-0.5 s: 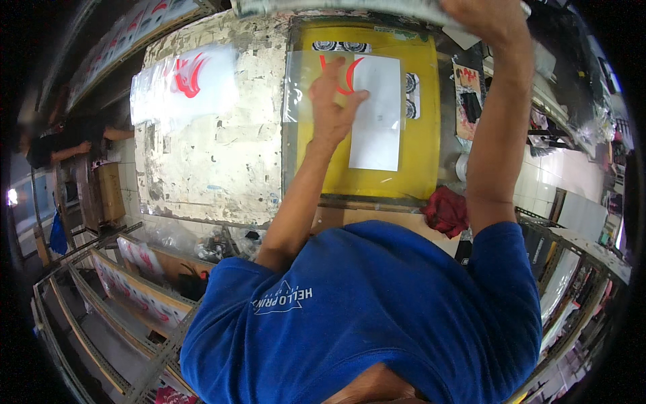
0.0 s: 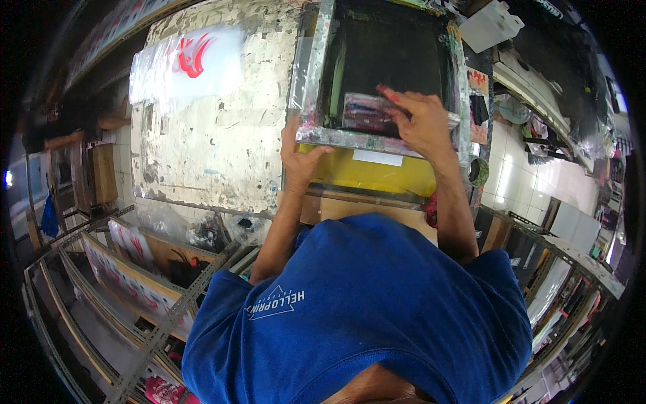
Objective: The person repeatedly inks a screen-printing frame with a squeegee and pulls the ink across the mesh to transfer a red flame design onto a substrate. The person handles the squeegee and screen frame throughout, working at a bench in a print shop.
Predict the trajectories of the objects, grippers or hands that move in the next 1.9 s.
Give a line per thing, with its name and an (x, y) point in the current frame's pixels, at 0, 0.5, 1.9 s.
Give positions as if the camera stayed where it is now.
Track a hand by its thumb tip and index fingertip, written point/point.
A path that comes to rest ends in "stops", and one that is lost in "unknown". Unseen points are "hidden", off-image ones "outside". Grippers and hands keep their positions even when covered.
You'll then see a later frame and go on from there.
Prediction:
metal screen-printing frame: (389, 76) (382, 80) (394, 6)
ink-stained squeegee: (394, 114) (390, 57) hidden
left hand: (331, 146)/(303, 118) (329, 154)/(306, 131) (303, 74)/(277, 62)
right hand: (386, 117)/(381, 89) (389, 67)/(381, 38) (452, 17)/outside

